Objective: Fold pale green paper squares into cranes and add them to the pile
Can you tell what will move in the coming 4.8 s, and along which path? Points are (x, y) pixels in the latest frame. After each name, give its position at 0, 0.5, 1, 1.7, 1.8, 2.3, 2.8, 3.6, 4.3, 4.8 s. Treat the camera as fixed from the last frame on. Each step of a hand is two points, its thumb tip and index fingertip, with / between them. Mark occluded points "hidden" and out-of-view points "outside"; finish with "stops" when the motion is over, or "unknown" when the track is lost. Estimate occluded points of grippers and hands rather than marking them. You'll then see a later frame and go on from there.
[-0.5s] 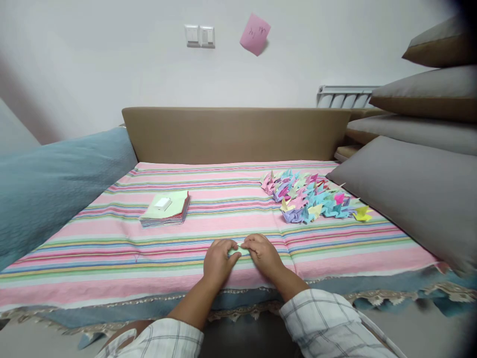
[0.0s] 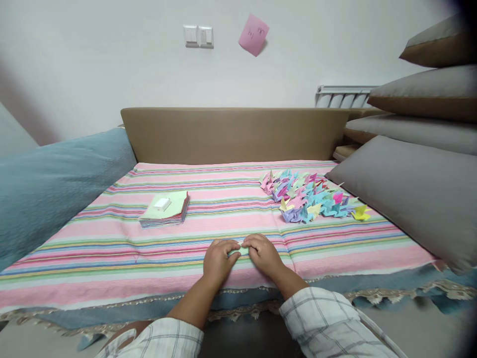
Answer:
left hand: (238, 253)/(241, 248) (238, 253)/(238, 254) (238, 252)/(241, 250) (238, 252)/(239, 251) (238, 252)/(238, 253) (239, 253)/(241, 254) (239, 254)/(241, 258) (234, 262)/(242, 255) (226, 259)/(231, 254) (233, 273)/(245, 256)
right hand: (252, 246)/(241, 246) (241, 245)/(238, 244) (242, 245)/(240, 247) (244, 246)/(240, 245) (244, 247)/(240, 247) (243, 252)/(241, 253) (245, 254)/(241, 255) (250, 264)/(243, 250) (242, 272)/(238, 251) (250, 251)/(243, 246)

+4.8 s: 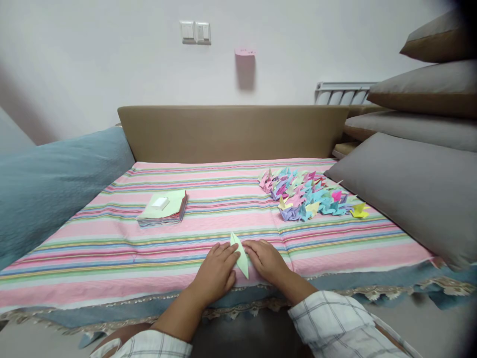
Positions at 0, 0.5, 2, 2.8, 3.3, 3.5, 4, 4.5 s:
left hand: (231, 272)/(243, 255) (231, 273)/(242, 256) (237, 261)/(240, 255) (234, 250)/(231, 257) (233, 250)/(232, 248) (234, 250)/(236, 247) (233, 250)/(234, 242) (233, 250)/(237, 242)
right hand: (248, 249)/(241, 245) (242, 257)/(244, 258) (247, 254)/(241, 254) (240, 245)/(243, 251) (240, 245)/(244, 250) (241, 245)/(244, 249) (241, 245)/(239, 246) (241, 246)/(239, 238)

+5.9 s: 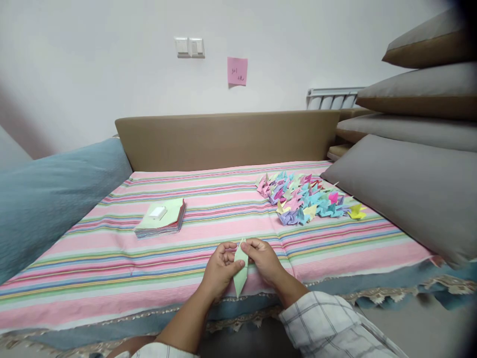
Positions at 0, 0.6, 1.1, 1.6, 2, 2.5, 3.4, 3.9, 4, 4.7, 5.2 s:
pale green folded paper: (241, 268) (240, 266) (241, 264) (241, 244) (235, 254) (238, 257) (235, 242) stops
left hand: (245, 261)/(236, 248) (251, 264)/(241, 246) (240, 252)/(233, 245) (245, 258)/(242, 252) (239, 250)/(233, 250) (236, 251)/(235, 247) (235, 256)/(235, 254) (235, 251)/(233, 252) (235, 250)/(233, 251) (234, 250)/(226, 249) (234, 250)/(228, 242)
right hand: (241, 244)/(242, 253) (241, 240)/(245, 250) (245, 236)/(250, 247) (249, 233)/(247, 236) (240, 247)/(247, 241) (241, 247)/(240, 243) (242, 253)/(238, 251) (240, 247)/(242, 249) (239, 246)/(242, 249) (240, 246)/(246, 246) (238, 249)/(241, 243)

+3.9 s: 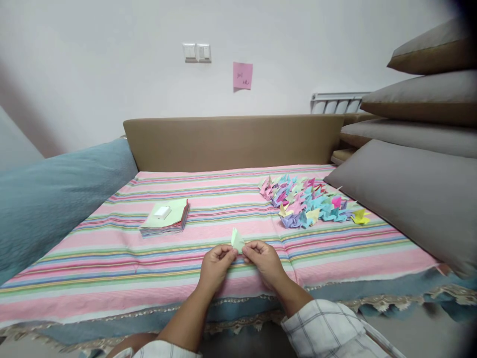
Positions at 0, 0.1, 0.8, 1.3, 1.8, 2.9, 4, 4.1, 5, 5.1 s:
left hand: (237, 251)/(236, 253) (238, 250)/(236, 252) (237, 251)/(229, 250) (237, 250)/(231, 243) (238, 250)/(232, 243) (234, 247)/(230, 243) (240, 257)/(238, 249) (239, 255)/(237, 250) (238, 250)/(235, 252) (238, 250)/(234, 251)
right hand: (243, 248)/(244, 250) (242, 247)/(244, 250) (242, 247)/(249, 247) (241, 249)/(243, 244) (242, 249)/(245, 246) (242, 254)/(239, 242) (243, 251)/(241, 249) (244, 251)/(243, 250) stops

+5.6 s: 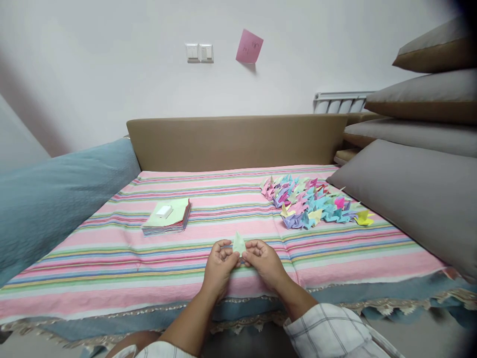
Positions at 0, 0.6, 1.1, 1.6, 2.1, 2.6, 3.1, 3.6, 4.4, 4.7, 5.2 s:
pale green folded paper: (238, 245) (236, 251) (241, 246) (242, 249) (241, 249) (238, 253) (243, 253) stops
left hand: (241, 251)/(232, 245) (239, 253)/(238, 253) (240, 256)/(240, 250) (241, 256)/(242, 254) (245, 258)/(240, 254) (242, 256)/(237, 253) (243, 258)/(239, 257) (245, 263)/(241, 257) (244, 259)/(240, 262) (244, 259)/(244, 261) (243, 255)/(243, 258)

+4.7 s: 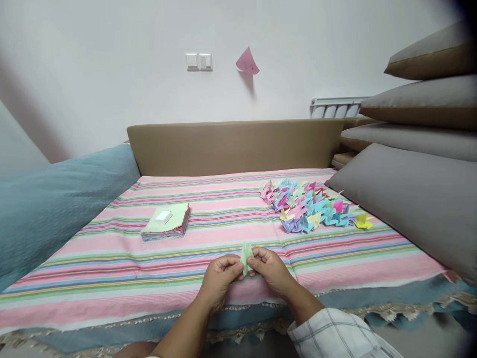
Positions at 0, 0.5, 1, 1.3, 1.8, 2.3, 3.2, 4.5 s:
pale green folded paper: (246, 258) (247, 256) (240, 261) (243, 265) (244, 266) (243, 267) (244, 268) (237, 273)
left hand: (244, 264)/(244, 266) (243, 260)/(243, 264) (242, 261)/(241, 265) (246, 263)/(243, 270) (246, 266)/(245, 271) (246, 263)/(243, 271) (248, 266)/(243, 275) (236, 253)/(232, 269)
right hand: (248, 260)/(246, 262) (245, 262)/(245, 259) (240, 272)/(247, 263) (245, 261)/(247, 258) (247, 256)/(246, 260) (246, 260)/(247, 261) (246, 259)/(247, 264) (233, 277)/(239, 281)

